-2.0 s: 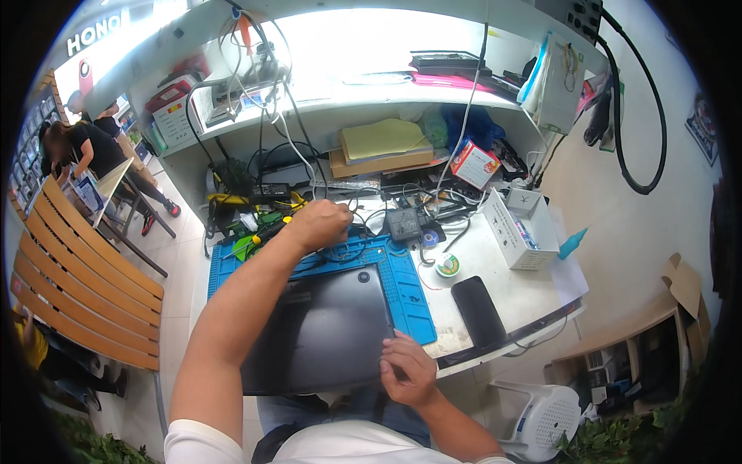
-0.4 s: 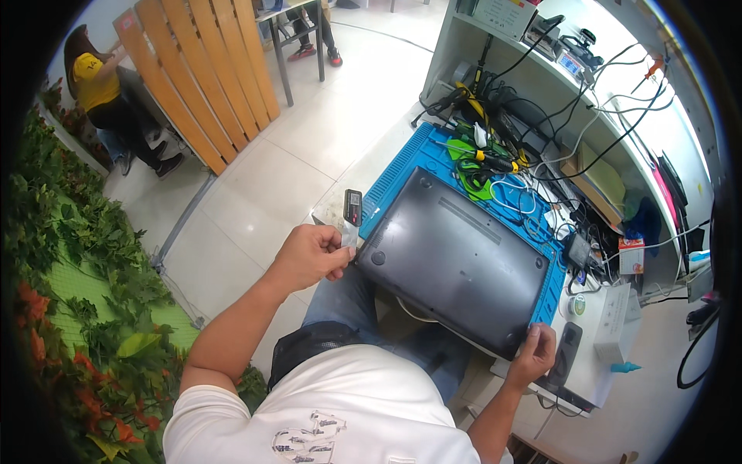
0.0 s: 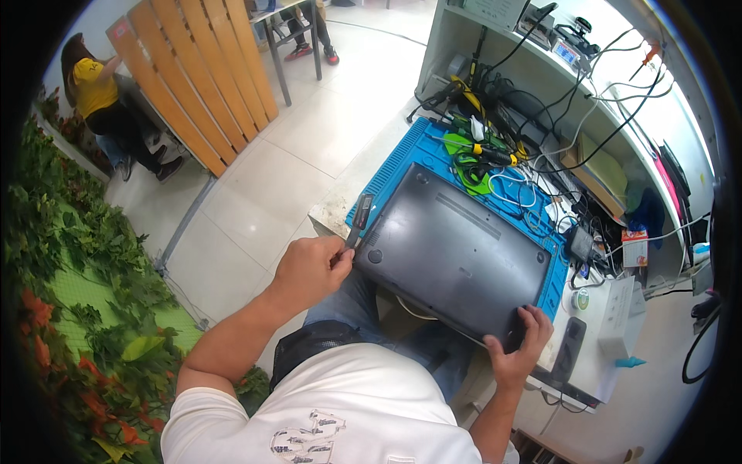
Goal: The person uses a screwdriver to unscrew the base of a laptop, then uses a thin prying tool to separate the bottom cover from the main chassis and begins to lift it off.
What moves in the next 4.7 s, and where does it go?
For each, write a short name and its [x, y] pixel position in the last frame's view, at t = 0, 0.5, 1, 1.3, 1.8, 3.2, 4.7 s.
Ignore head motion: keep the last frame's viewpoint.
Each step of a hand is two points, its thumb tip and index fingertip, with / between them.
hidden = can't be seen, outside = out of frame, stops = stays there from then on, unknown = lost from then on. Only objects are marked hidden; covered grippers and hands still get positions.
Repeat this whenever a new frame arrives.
thin metal pry tool with black handle: [361, 218] [346, 211] [364, 214] [348, 204] [356, 204] [351, 208] [316, 208]
left hand: [350, 252]/[336, 260] [352, 250]/[339, 264] [356, 247]/[344, 254] [353, 240]/[339, 252] [351, 238]/[339, 247] [340, 241]/[326, 248] [315, 246]/[304, 251]
right hand: [488, 333]/[523, 314] [466, 340]/[519, 307] stops

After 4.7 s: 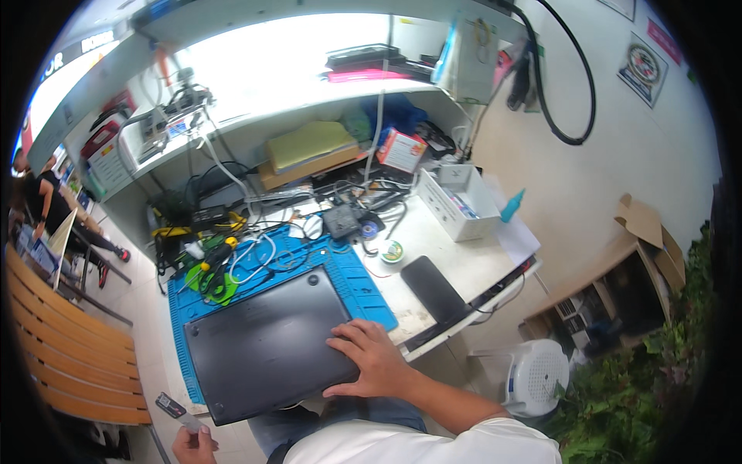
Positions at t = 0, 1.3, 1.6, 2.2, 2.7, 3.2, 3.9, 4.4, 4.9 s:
thin metal pry tool with black handle: [176, 411] hidden hidden hidden hidden [254, 257] stops
yellow and black screwdriver: [219, 254] [219, 254] [219, 254] [220, 253] [214, 243] [201, 230] [203, 239] [227, 259] [227, 259]
left hand: [203, 429]/[204, 437] [196, 234]/[194, 229] [202, 248]/[198, 238] [208, 262]/[218, 234] [209, 263]/[215, 234] [205, 251]/[205, 221] [206, 261]/[201, 229] [201, 261]/[194, 260] [358, 272]/[361, 267]
right hand: [328, 390]/[333, 343] [461, 227]/[491, 200] [389, 252]/[395, 224] [254, 244]/[248, 239] [247, 251]/[246, 234] [242, 218]/[238, 200] [383, 250]/[398, 220] [449, 233]/[482, 218] [446, 243]/[478, 230]

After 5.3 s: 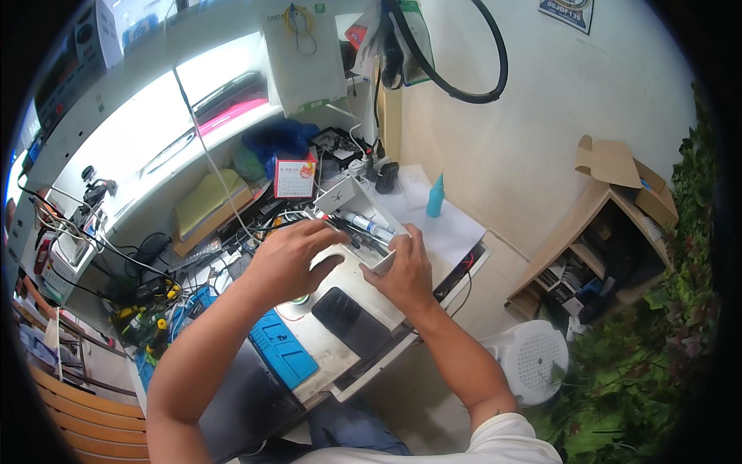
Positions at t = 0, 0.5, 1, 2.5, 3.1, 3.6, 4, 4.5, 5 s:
white open cardboard box of tools: [361, 224] [352, 236] [342, 245] [357, 245] [369, 235] [369, 219] stops
left hand: [339, 261]/[345, 244] [336, 240]/[355, 225] [326, 258]/[352, 235] [336, 226]/[360, 212] [347, 225]/[358, 209] [332, 333]/[335, 320] [233, 419]/[232, 409] [183, 442]/[180, 438] [163, 438]/[157, 434]
right hand: [367, 268]/[394, 243] [366, 282]/[386, 255] [360, 284]/[377, 258] [371, 283]/[394, 232] [382, 272]/[418, 210] [388, 255]/[426, 203] [412, 268]/[442, 216] [379, 335]/[392, 282] [339, 376]/[343, 372]

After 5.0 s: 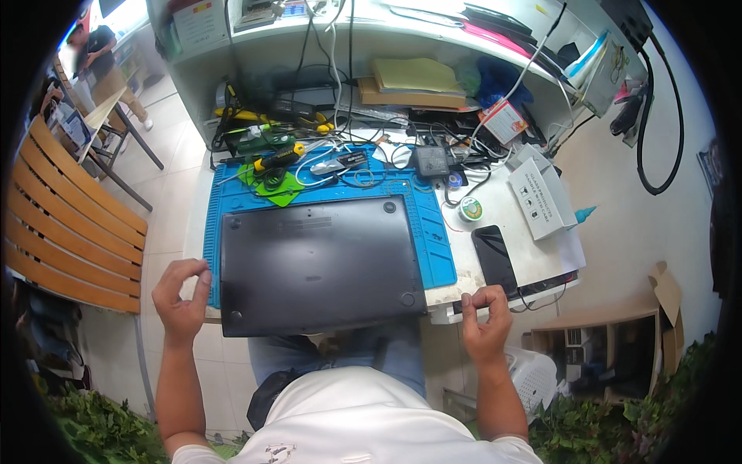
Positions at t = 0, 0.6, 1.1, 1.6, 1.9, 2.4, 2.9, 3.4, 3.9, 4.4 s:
left hand: [205, 273]/[203, 264] [192, 261]/[193, 254] [191, 260]/[193, 257] [194, 259]/[195, 255] [199, 258]/[199, 253] [212, 270]/[211, 265] [230, 319]/[229, 302] [229, 334]/[227, 305] [231, 344]/[226, 306] [240, 356]/[234, 338]
right hand: [464, 299]/[475, 298] [443, 291]/[451, 286] [437, 299]/[447, 295] [440, 300]/[447, 297] [444, 300]/[448, 300] [409, 320]/[433, 282] [408, 324]/[432, 287] [418, 320]/[431, 298] [420, 322]/[429, 305] [402, 339]/[408, 330]

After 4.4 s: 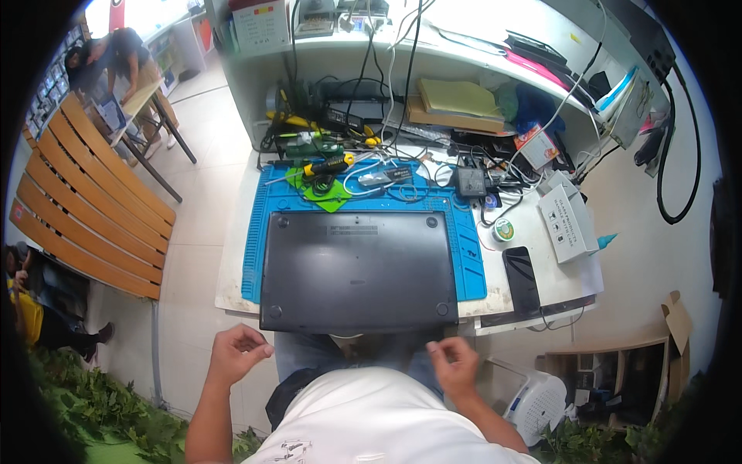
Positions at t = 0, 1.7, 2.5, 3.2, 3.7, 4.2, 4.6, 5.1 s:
green rubber air blower: hidden [342, 353] [285, 351] stops
left hand: [269, 353]/[265, 336] [317, 381]/[314, 369] [298, 374]/[293, 350] [295, 361]/[275, 329] [293, 361]/[273, 330] [300, 367]/[275, 323] [307, 383]/[296, 333] [289, 274]/[285, 236]
right hand: [429, 350]/[435, 342] [406, 353]/[389, 343] [386, 396]/[398, 360] [390, 384]/[414, 351] [391, 386]/[413, 358] [400, 385]/[414, 357] [390, 382]/[395, 349] [440, 334]/[446, 310]

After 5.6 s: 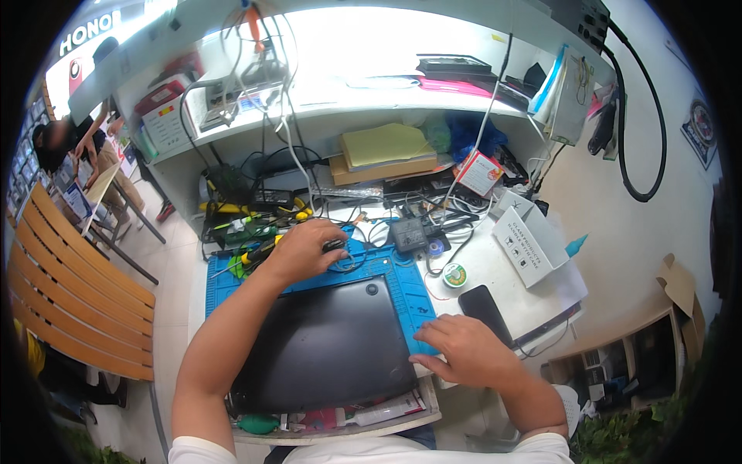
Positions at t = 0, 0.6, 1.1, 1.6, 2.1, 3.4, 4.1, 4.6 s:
square black power adapter: [408, 234] [409, 230] [426, 207] [433, 190] [404, 241] [399, 235] stops
long black power brick: [274, 200] [274, 200] [274, 200] [274, 200] hidden [259, 166] hidden hidden
left hand: [344, 255]/[344, 239] [380, 254]/[380, 225] [370, 259]/[385, 229] [363, 244]/[373, 221] [260, 209]/[269, 209] [255, 186]/[249, 157] [205, 167]/[203, 165] [214, 160]/[200, 143]
right hand: [416, 360]/[423, 342] [425, 247]/[416, 218] [437, 222]/[430, 194] [442, 210]/[436, 180] [420, 257]/[413, 230] [332, 272]/[334, 255] [334, 300]/[333, 281] [406, 336]/[399, 310]

